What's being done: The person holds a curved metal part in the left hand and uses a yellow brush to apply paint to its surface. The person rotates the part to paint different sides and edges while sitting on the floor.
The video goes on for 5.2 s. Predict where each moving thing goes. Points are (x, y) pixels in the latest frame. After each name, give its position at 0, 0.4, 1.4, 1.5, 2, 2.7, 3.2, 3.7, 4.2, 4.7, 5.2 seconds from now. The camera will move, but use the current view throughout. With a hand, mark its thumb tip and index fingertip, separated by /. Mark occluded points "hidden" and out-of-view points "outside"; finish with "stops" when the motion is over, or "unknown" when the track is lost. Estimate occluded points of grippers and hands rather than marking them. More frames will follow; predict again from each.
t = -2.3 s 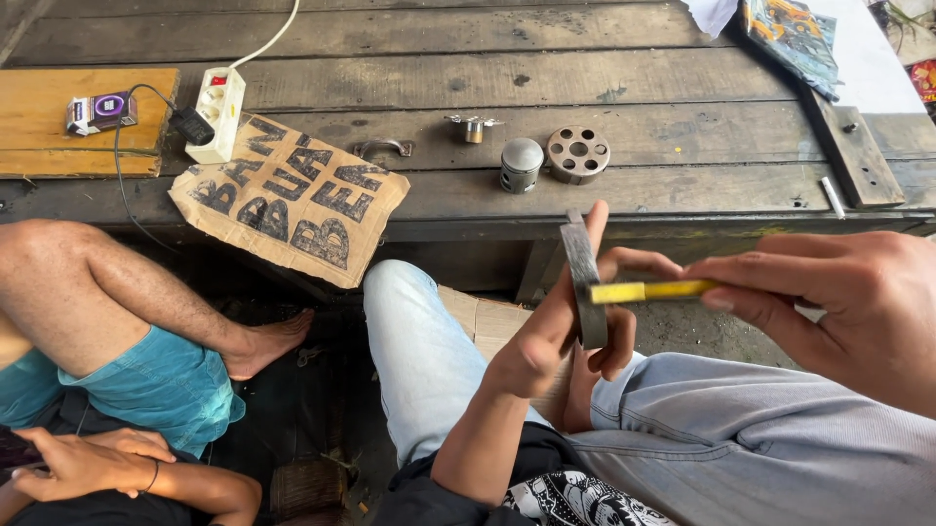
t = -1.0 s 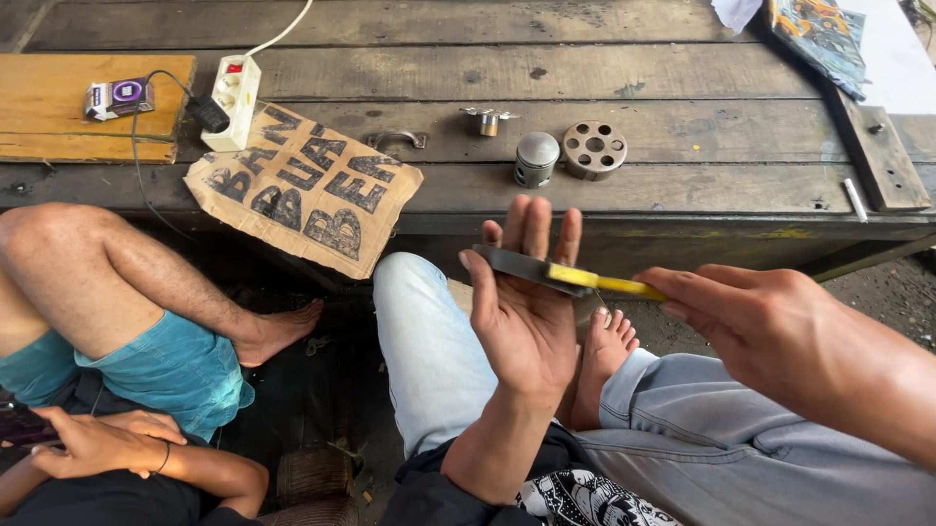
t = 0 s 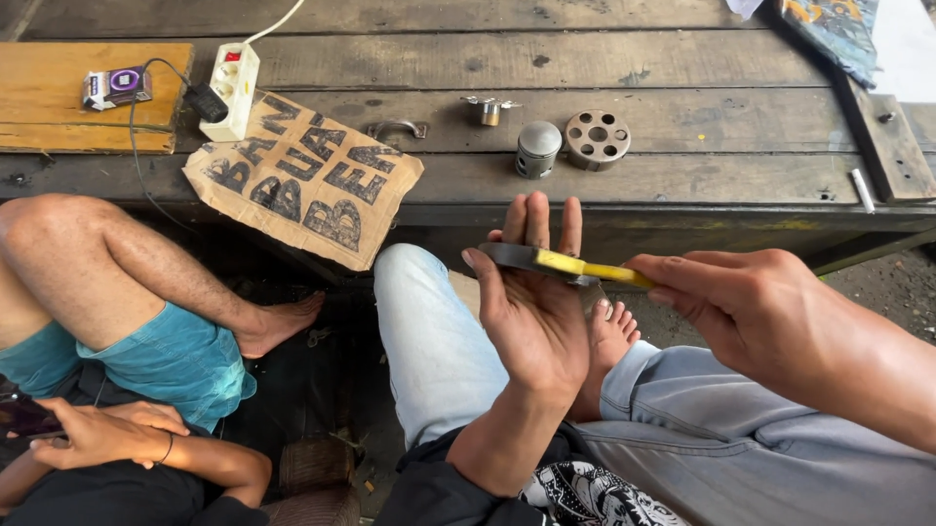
curved gray metal part: (526, 259) (520, 262) (590, 246) (581, 241) (608, 238) (641, 251) (633, 247) (644, 250) (614, 239) (564, 252) (537, 254)
yellow brush: (600, 270) (618, 281) (645, 259) (648, 263) (683, 258) (695, 257) (692, 253) (688, 248) (677, 252) (637, 267) (615, 264)
left hand: (468, 255)/(515, 211) (455, 262)/(495, 227) (573, 248)/(617, 210) (566, 242)/(600, 196) (645, 259)/(665, 213) (683, 291)/(697, 222) (678, 286)/(692, 212) (690, 290)/(698, 212) (654, 262)/(668, 201) (538, 264)/(558, 217) (493, 265)/(506, 218)
right hand: (664, 301)/(635, 261) (677, 312)/(651, 272) (713, 307)/(689, 257) (724, 305)/(694, 260) (755, 295)/(728, 256) (773, 294)/(731, 243) (764, 291)/(733, 245) (767, 284)/(737, 237) (750, 289)/(719, 248) (718, 310)/(682, 263) (687, 304)/(658, 259)

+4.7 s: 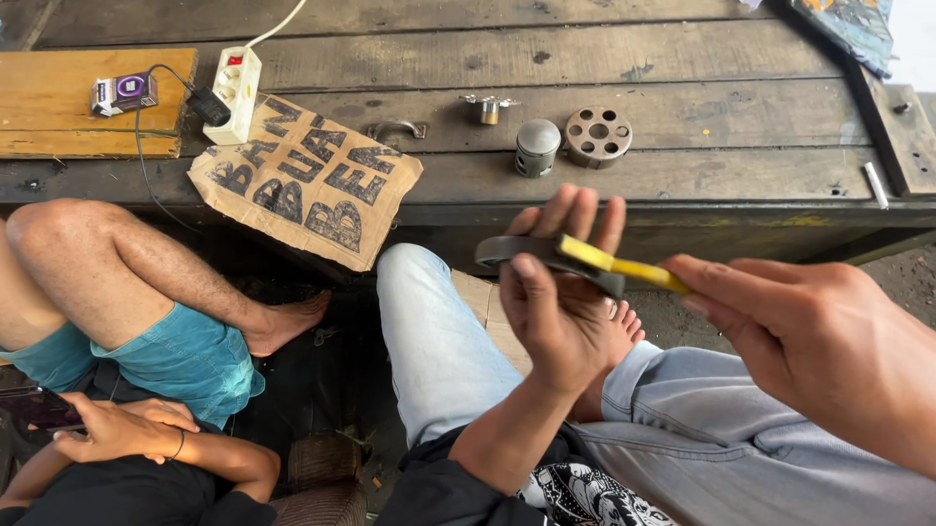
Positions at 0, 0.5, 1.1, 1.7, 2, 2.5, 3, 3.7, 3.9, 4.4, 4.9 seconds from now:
curved gray metal part: (547, 253) (520, 255) (504, 250) (518, 259) (539, 263) (566, 255) (625, 269) (585, 247) (599, 256) (615, 259) (641, 259)
yellow brush: (624, 266) (602, 264) (606, 285) (601, 271) (604, 266) (633, 257) (658, 251) (666, 271) (657, 261) (676, 252) (670, 239)
left hand: (521, 266)/(540, 217) (476, 267)/(487, 219) (455, 262)/(469, 220) (471, 270)/(482, 225) (503, 269)/(519, 231) (577, 262)/(609, 235) (666, 296)/(711, 241) (644, 291)/(661, 226) (662, 306)/(686, 234) (677, 317)/(698, 239) (696, 317)/(738, 279)
right hand: (707, 310)/(670, 261) (674, 304)/(646, 258) (676, 325)/(649, 279) (671, 311)/(645, 265) (674, 306)/(648, 260) (709, 301)/(679, 254) (739, 284)/(700, 237) (742, 312)/(714, 267) (732, 305)/(701, 257) (755, 289)/(723, 247) (756, 280)/(719, 239)

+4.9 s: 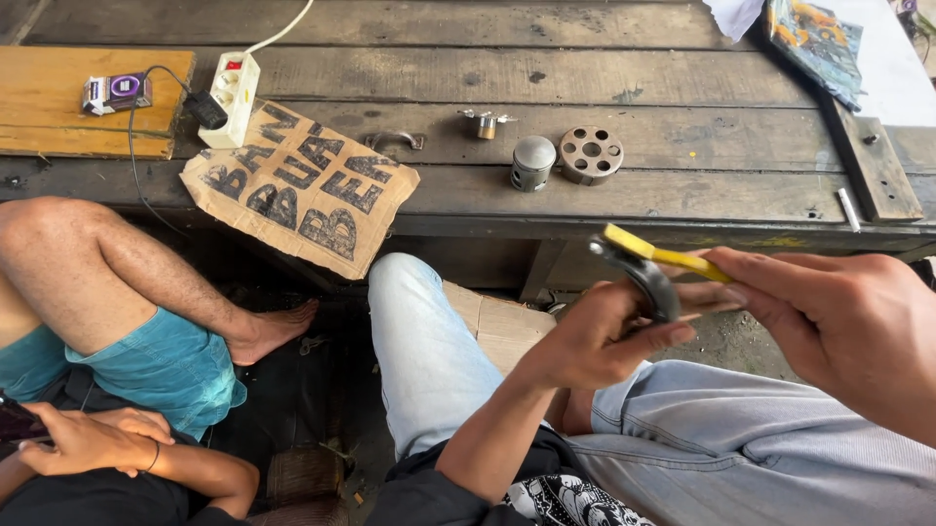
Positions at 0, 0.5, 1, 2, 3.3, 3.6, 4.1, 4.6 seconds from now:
curved gray metal part: (641, 273) (640, 276) (649, 278) (606, 258) (533, 254) (528, 248) (527, 254) (519, 248)
yellow brush: (667, 256) (668, 254) (668, 257) (676, 270) (609, 277) (595, 265) (602, 271) (600, 272)
left hand: (694, 331)/(733, 295) (692, 335)/(732, 289) (697, 333)/(738, 296) (668, 310)/(687, 243) (513, 251)/(505, 196) (497, 242)/(501, 192) (491, 248)/(497, 197) (477, 239)/(487, 192)
right hand: (748, 297)/(713, 257) (744, 295)/(716, 256) (746, 299)/(716, 257) (745, 312)/(720, 271) (674, 321)/(651, 273) (662, 312)/(639, 265) (659, 319)/(639, 272) (659, 319)/(640, 273)

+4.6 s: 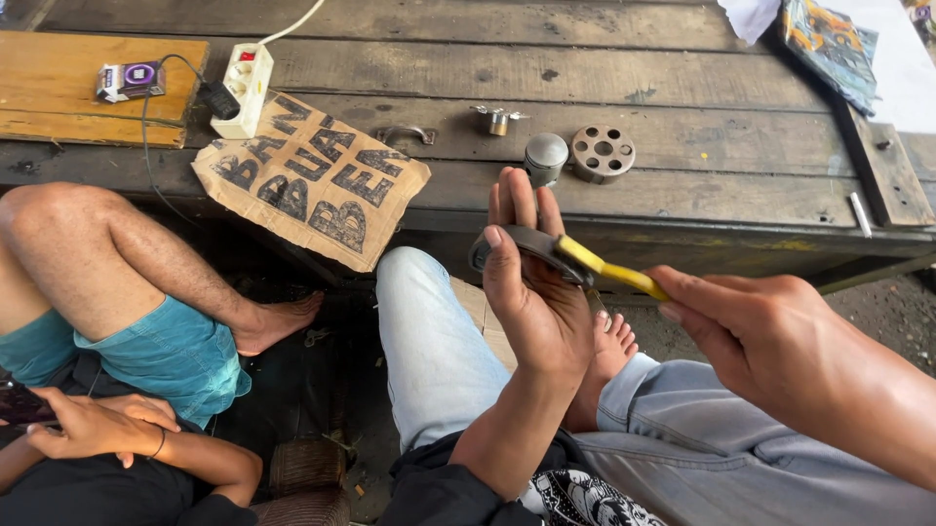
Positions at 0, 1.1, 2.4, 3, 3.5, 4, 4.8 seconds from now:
curved gray metal part: (532, 245) (593, 253) (605, 278) (621, 292) (626, 291) (634, 318) (635, 315)
yellow brush: (613, 270) (660, 263) (657, 340) (653, 337) (667, 321) (682, 304) (681, 327)
left hand: (492, 235)/(501, 189) (624, 262)/(624, 188) (573, 215)/(648, 219) (593, 230)/(659, 230) (612, 240)/(699, 268) (634, 257)/(720, 291) (635, 277)/(711, 308)
right hand: (673, 318)/(654, 272) (730, 310)/(703, 261) (714, 353)/(690, 317) (709, 356)/(689, 321) (728, 339)/(709, 306) (751, 319)/(724, 291) (742, 339)/(719, 315)

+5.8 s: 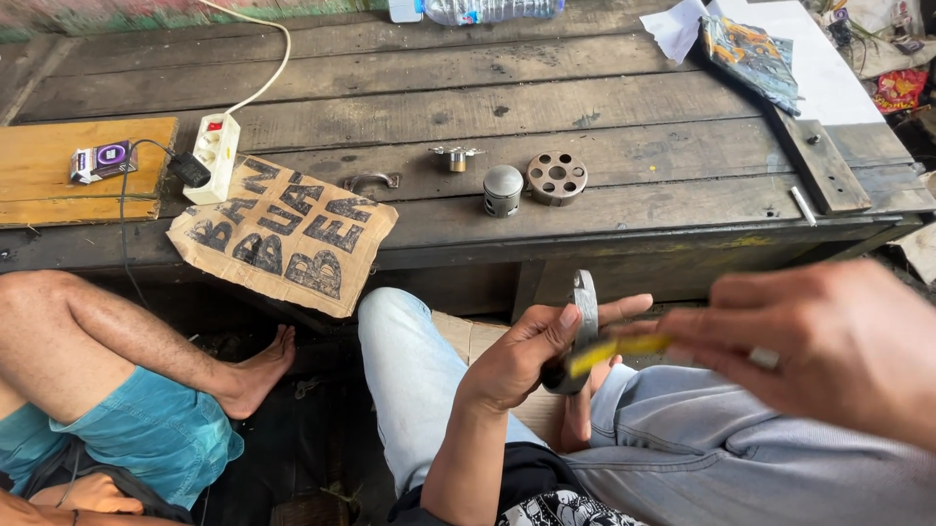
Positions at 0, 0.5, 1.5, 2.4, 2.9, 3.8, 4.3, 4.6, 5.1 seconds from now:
yellow brush: (623, 346) (636, 321) (640, 311) (631, 322) (636, 291) (636, 282) (637, 263) (627, 302) (628, 309)
left hand: (575, 311)/(634, 362) (576, 338)/(566, 409) (565, 332)/(648, 331) (560, 331)/(639, 303) (558, 319)/(597, 412) (576, 321)/(607, 404) (568, 325)/(636, 351) (569, 327)/(631, 287) (571, 331)/(636, 285)
right hand: (678, 350)/(656, 327) (692, 322)/(664, 301) (692, 318)/(665, 292) (687, 330)/(665, 305) (691, 301)/(669, 275) (688, 291)/(670, 265) (692, 270)/(674, 249) (683, 312)/(657, 284) (684, 317)/(657, 288)

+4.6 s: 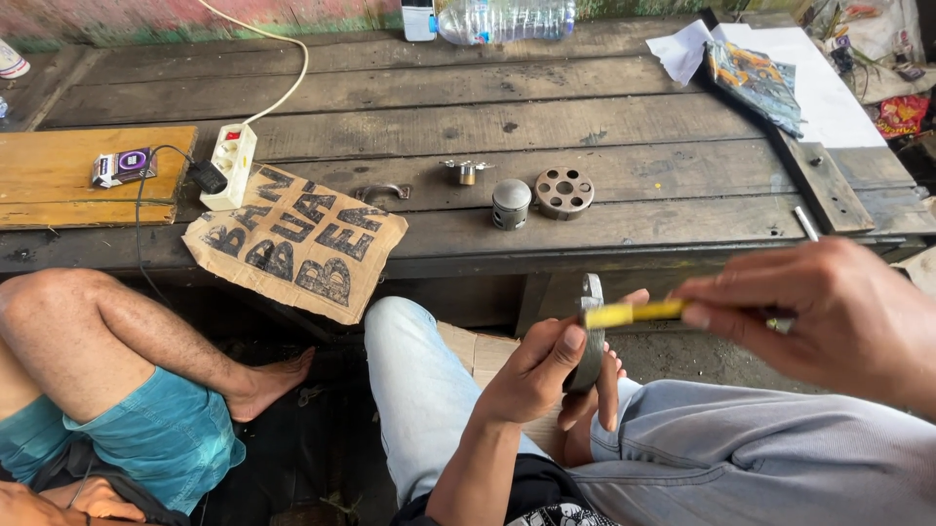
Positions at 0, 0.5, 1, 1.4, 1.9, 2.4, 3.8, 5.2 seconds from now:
yellow brush: (638, 311) (639, 317) (643, 296) (640, 318) (640, 299) (644, 277) (634, 311) (634, 311)
left hand: (581, 332)/(642, 296) (584, 336)/(647, 295) (586, 334)/(655, 318) (590, 337)/(649, 297) (585, 334)/(614, 385) (585, 326)/(642, 290) stops
right hand: (693, 322)/(667, 294) (694, 327)/(667, 298) (700, 308)/(676, 280) (694, 327)/(672, 300) (697, 314)/(674, 287) (699, 284)/(689, 267) (688, 326)/(666, 301) (687, 324)/(663, 291)

